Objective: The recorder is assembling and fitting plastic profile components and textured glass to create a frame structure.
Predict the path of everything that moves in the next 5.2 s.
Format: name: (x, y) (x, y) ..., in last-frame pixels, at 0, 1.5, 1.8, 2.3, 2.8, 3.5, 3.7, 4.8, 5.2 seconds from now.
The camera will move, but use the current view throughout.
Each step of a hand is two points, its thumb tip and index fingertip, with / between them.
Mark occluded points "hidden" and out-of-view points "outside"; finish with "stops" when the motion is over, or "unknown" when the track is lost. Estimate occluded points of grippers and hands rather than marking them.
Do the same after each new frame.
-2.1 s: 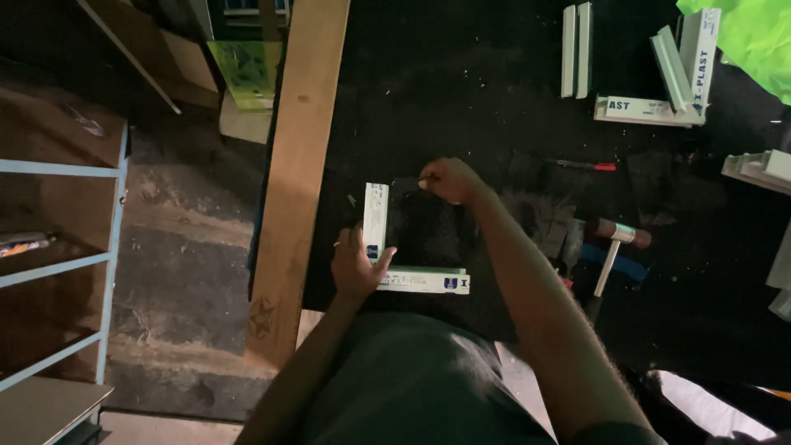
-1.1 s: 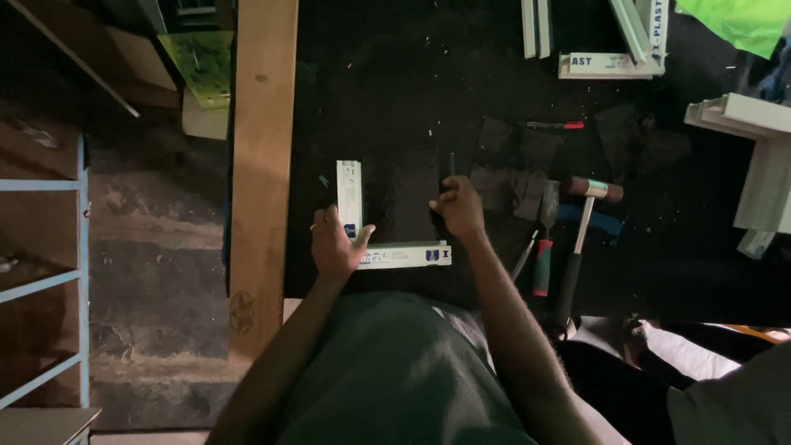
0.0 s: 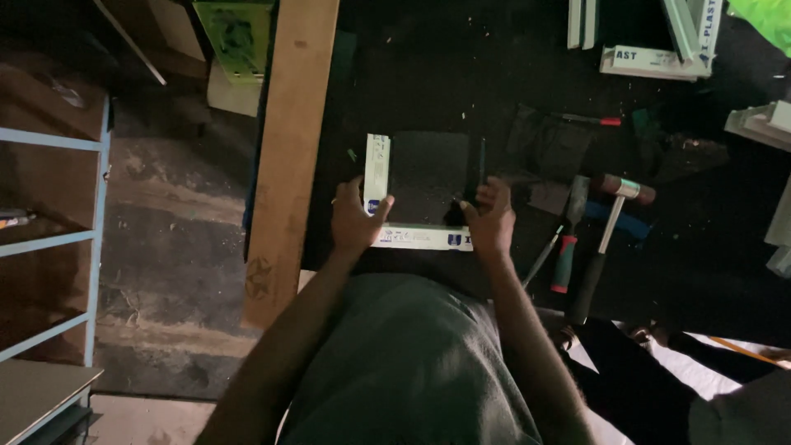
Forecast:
white L-shaped plastic frame corner: (386, 220) (383, 224) (383, 221) (382, 207) (379, 203) (375, 203) stops
dark textured glass pane: (429, 178) (433, 183) (439, 175) (464, 177) (436, 200) (428, 195) stops
left hand: (392, 204)/(361, 182) (391, 196)/(351, 180) (390, 203)/(357, 183) (381, 196)/(366, 163) (381, 187)/(367, 160) (382, 199)/(365, 172) (383, 198)/(365, 173) (371, 200)/(360, 167) (373, 198)/(359, 165)
right hand: (463, 206)/(488, 179) (465, 190)/(463, 191) (468, 185)/(467, 188) (495, 191)/(490, 194) (469, 214)/(462, 217) (456, 215)/(453, 214) (458, 215)/(455, 213) (441, 218)/(450, 229) (440, 223)/(451, 233)

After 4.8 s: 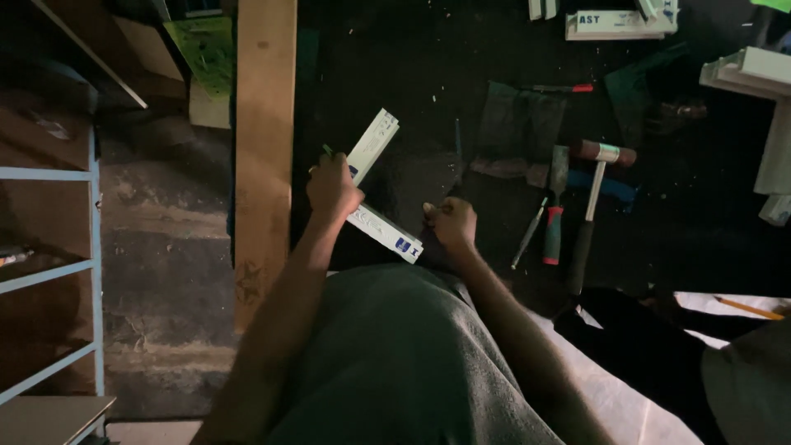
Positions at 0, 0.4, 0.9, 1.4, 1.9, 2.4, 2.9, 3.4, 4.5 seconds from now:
white L-shaped plastic frame corner: (358, 190) (358, 192) (357, 190) (355, 167) (355, 158) (344, 152) (347, 146) (347, 146) (369, 44)
dark textured glass pane: (405, 184) (404, 186) (404, 185) (406, 187) (393, 187) (383, 191) (389, 185) (388, 187) (401, 206)
left hand: (354, 195)/(340, 164) (357, 193)/(339, 162) (358, 197)/(341, 161) (353, 162)/(356, 137) (350, 151)/(362, 128) (351, 206)/(308, 181) (351, 206)/(327, 201) (350, 204)/(327, 196) (364, 90)/(342, 80)
right hand: (425, 206)/(435, 216) (424, 211)/(436, 220) (424, 209)/(434, 216) (427, 220)/(425, 227) (443, 209)/(457, 194) (425, 200)/(443, 191) (430, 199)/(443, 192) (431, 197)/(443, 188) (442, 218)/(451, 219)

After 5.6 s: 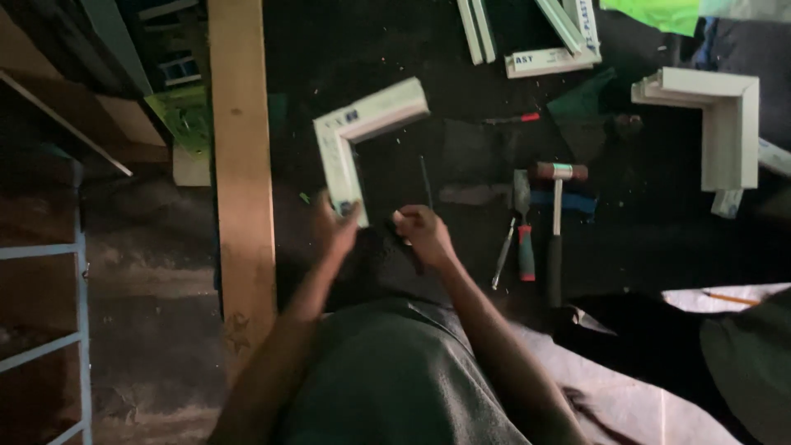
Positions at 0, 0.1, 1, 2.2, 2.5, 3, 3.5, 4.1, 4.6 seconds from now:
white L-shaped plastic frame corner: (349, 131) (375, 134) (487, 105) (450, 158) stops
long wooden plank: (242, 173) (242, 173) (247, 179) (213, 191) (260, 224) (288, 254) (281, 275) (285, 279) (299, 271)
left hand: (359, 201)/(337, 189) (384, 209)/(364, 198) (293, 264)/(237, 246) (327, 243)/(281, 233) (345, 274)/(302, 248) (341, 268)/(318, 226) (340, 269)/(316, 230) stops
right hand: (397, 217)/(404, 212) (388, 205)/(388, 207) (450, 181)/(474, 173) (306, 329)/(319, 299) (338, 336)/(355, 311) (346, 350)/(371, 323) (347, 354)/(372, 324) stops

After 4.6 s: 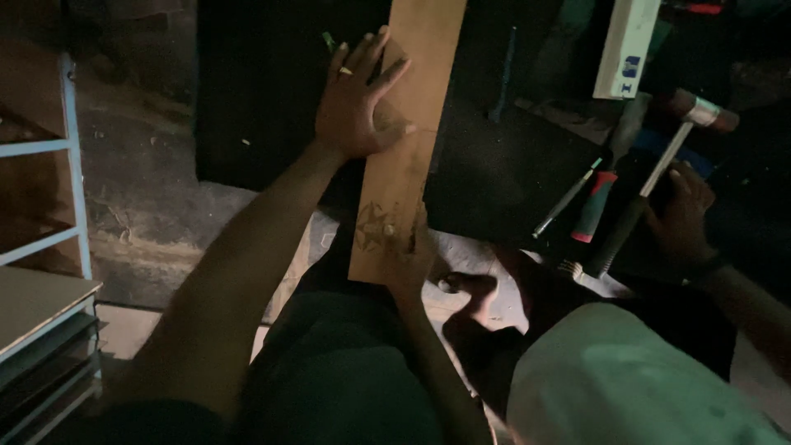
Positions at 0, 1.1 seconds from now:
long wooden plank: (418, 93) (421, 37)
left hand: (412, 127)/(403, 62) (443, 44)/outside
right hand: (390, 226)/(417, 205) (543, 197)/(558, 194)

